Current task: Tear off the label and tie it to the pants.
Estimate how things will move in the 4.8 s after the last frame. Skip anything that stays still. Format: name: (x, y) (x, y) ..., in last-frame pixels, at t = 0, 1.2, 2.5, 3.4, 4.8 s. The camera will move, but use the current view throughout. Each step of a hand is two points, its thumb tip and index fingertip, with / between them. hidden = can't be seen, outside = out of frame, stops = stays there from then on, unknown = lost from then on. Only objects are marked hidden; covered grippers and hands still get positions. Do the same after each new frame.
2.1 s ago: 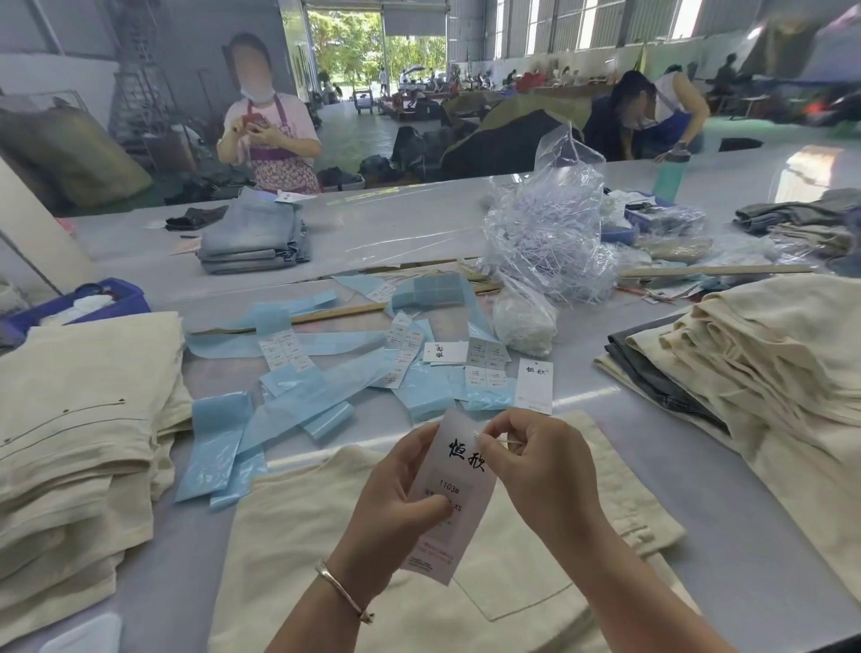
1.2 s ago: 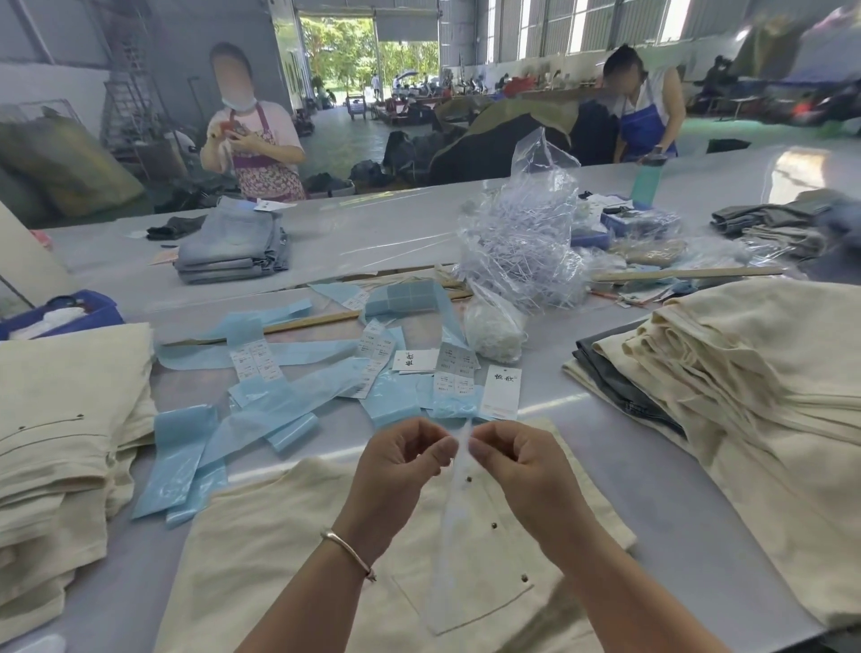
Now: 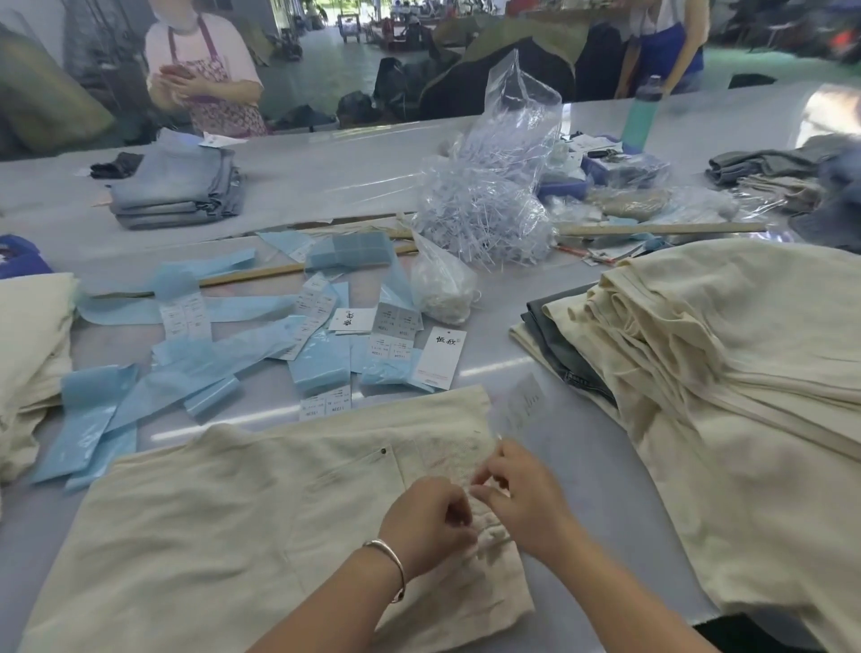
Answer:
white paper hang tag: (519, 407) (510, 426) (542, 486) (510, 491) (513, 515)
left hand: (474, 527)/(467, 523) (457, 501)/(457, 509) (482, 461)/(478, 467) (495, 467)/(496, 472) (487, 485)/(479, 477)
right hand: (470, 486)/(470, 487) (464, 504)/(462, 512) (524, 457)/(514, 458) (504, 475)/(508, 470) (491, 487)/(488, 483)

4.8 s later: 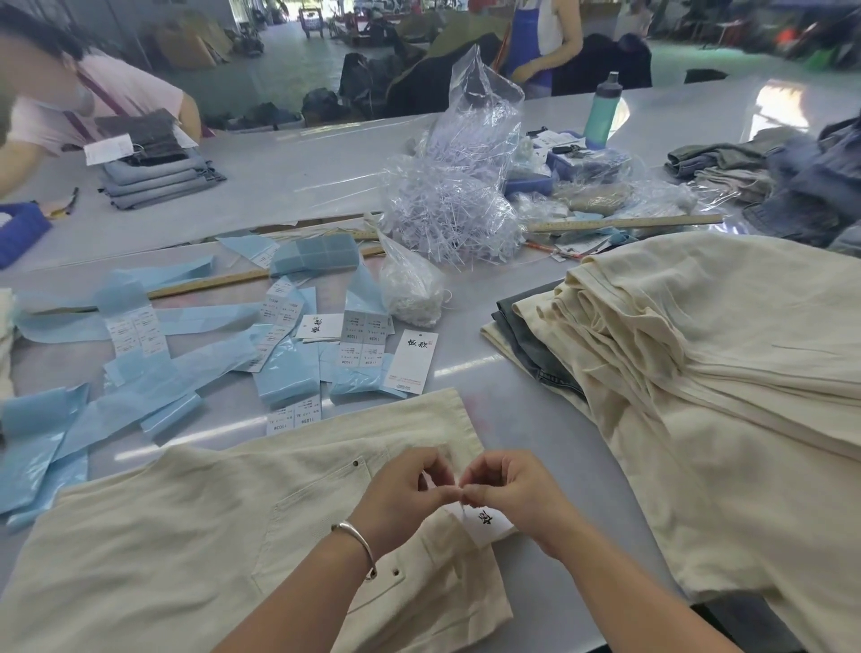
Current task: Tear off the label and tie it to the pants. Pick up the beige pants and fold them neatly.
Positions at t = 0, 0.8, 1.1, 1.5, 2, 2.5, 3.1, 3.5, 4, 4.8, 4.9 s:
white paper hang tag: (487, 522) (506, 513) hidden hidden hidden hidden hidden hidden hidden hidden hidden
beige pants: (256, 539) (247, 575) (215, 605) (588, 403) outside outside hidden hidden hidden hidden hidden
beige pants: (5, 337) (5, 337) (5, 337) (5, 337) (5, 337) (5, 337) (5, 337) (5, 337) outside outside outside
left hand: (460, 492)/(452, 486) (93, 626)/outside (85, 615)/(136, 575) (483, 301)/(510, 287) (718, 174)/(697, 146) (755, 333)/(744, 336) outside outside outside outside outside
right hand: (464, 494)/(460, 490) (375, 487)/(450, 418) (370, 503)/(389, 460) (776, 345)/(829, 310) outside outside (14, 331)/(42, 336) outside outside outside outside

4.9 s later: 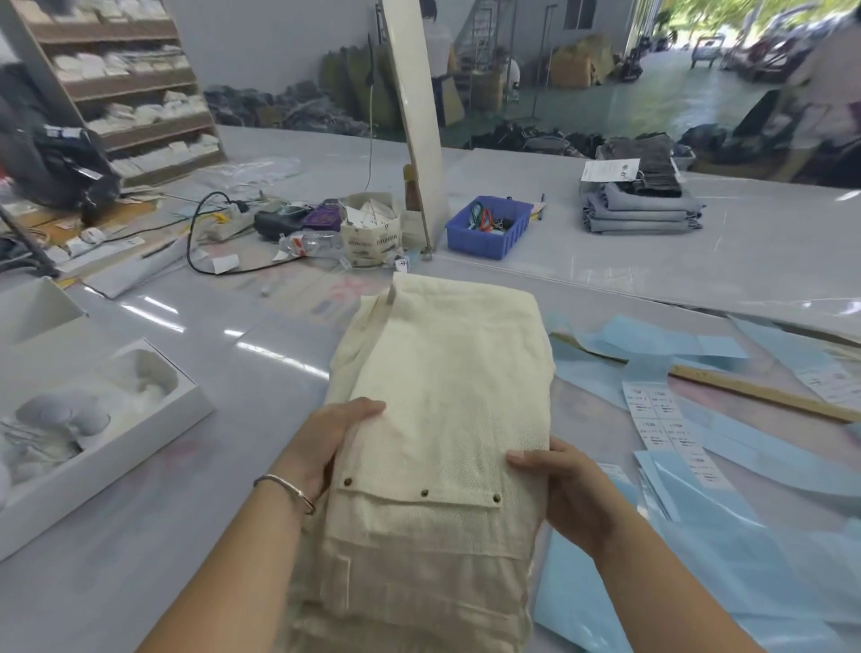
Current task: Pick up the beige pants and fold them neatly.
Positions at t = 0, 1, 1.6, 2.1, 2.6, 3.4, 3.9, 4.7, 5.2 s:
beige pants: (444, 431) (815, 535) hidden hidden hidden hidden outside outside outside
right hand: (499, 459)/(482, 439) outside unknown

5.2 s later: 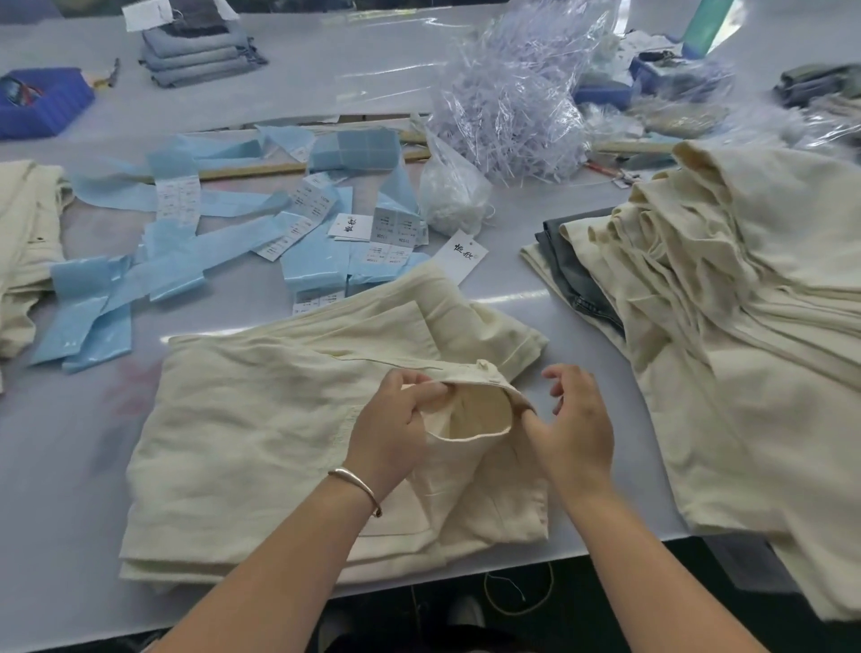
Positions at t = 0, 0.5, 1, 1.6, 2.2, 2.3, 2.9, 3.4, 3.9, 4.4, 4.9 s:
left hand: (420, 401)/(457, 394) (404, 400)/(419, 364) (456, 406)/(443, 398) (383, 434)/(414, 417) (433, 488)/(465, 445) (444, 492)/(468, 445) (340, 415)/(336, 439) (472, 466)/(440, 470) (451, 535)/(446, 475) (424, 484)/(430, 465) (414, 469)/(418, 449)
right hand: (525, 404)/(538, 381) (509, 381)/(494, 382) (486, 390)/(469, 372) (502, 394)/(509, 382) (469, 336)/(471, 359) (463, 337)/(467, 358) (456, 333)/(461, 357) (469, 433)/(456, 445) (486, 488)/(502, 444) (457, 518)/(449, 506) (502, 505)/(490, 495)

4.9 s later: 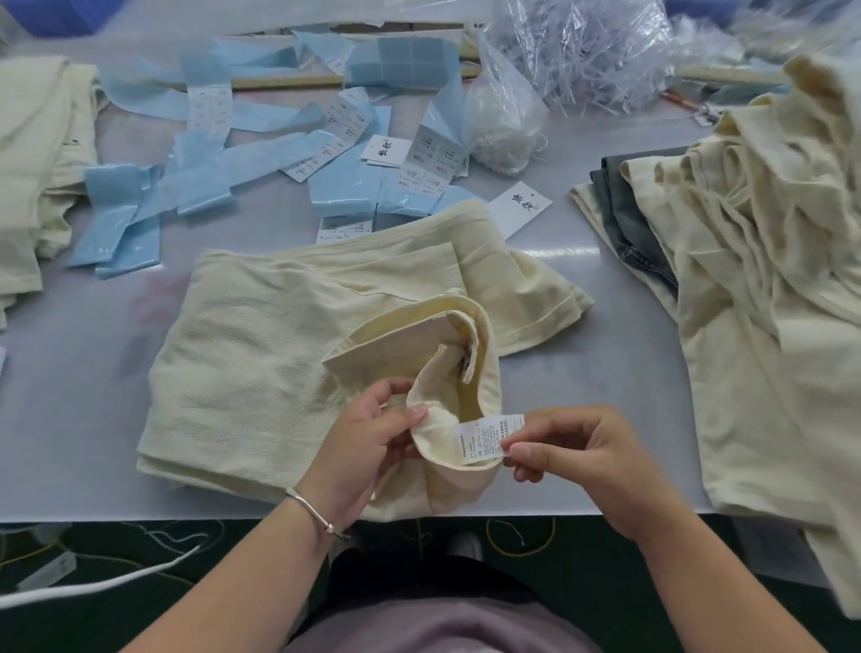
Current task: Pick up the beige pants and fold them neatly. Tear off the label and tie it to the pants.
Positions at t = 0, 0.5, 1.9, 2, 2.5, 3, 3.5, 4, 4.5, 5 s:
beige pants: (347, 361) (347, 361) (385, 318) stops
blue label backing strip: (106, 215) (106, 215) (91, 189) (79, 176) (125, 227) (132, 237) (124, 236) (152, 227) (154, 222) (160, 224)
small white sticker label: hidden hidden (107, 148) (90, 135) (120, 164) (110, 161) (112, 153) (108, 149) (104, 143) (102, 143)
left hand: (424, 408)/(431, 389) (424, 404)/(429, 386) (82, 228)/(91, 214) (65, 219)/(67, 196) (104, 248)/(110, 261) (105, 174)/(103, 161) (107, 162)/(108, 156) (103, 151)/(103, 156) stops
right hand: (512, 455)/(500, 443) (494, 477)/(473, 432) (133, 221)/(126, 216) (114, 193)/(120, 203) (120, 180)/(110, 177) (112, 169)/(115, 180) (121, 172)/(115, 165) (122, 165)/(118, 160) (121, 159)/(109, 152) (118, 162)/(105, 156)

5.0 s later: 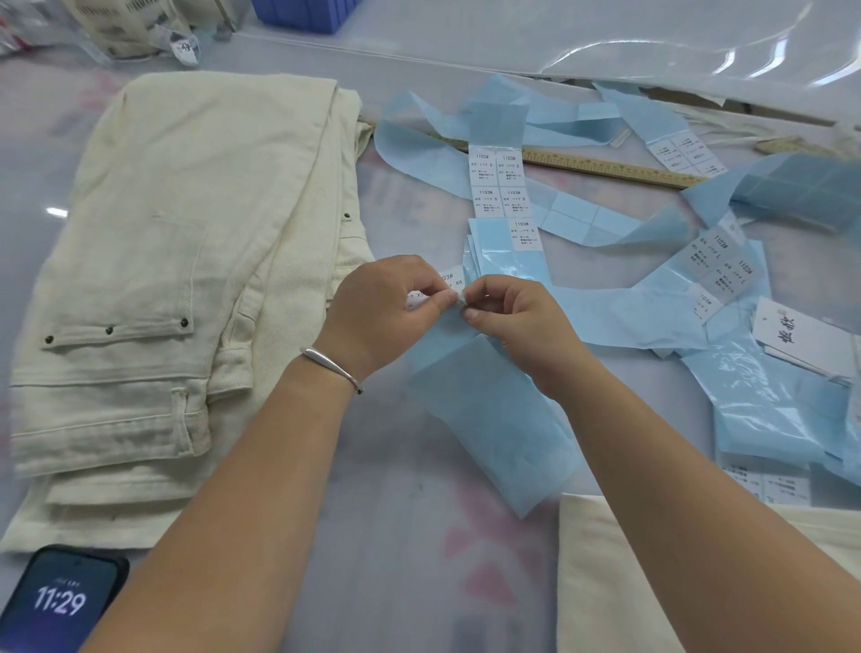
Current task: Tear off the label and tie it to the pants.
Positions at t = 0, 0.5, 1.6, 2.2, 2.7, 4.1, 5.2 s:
blue label backing strip: (487, 404) (484, 391) (458, 333) stops
small white sticker label: (453, 283) (455, 281) (850, 487) outside outside outside hidden
left hand: (454, 290)/(445, 296) (444, 280)/(442, 290) outside/(773, 458) outside outside outside unknown
right hand: (465, 311)/(459, 306) (472, 314)/(455, 302) (842, 487)/outside outside outside outside unknown

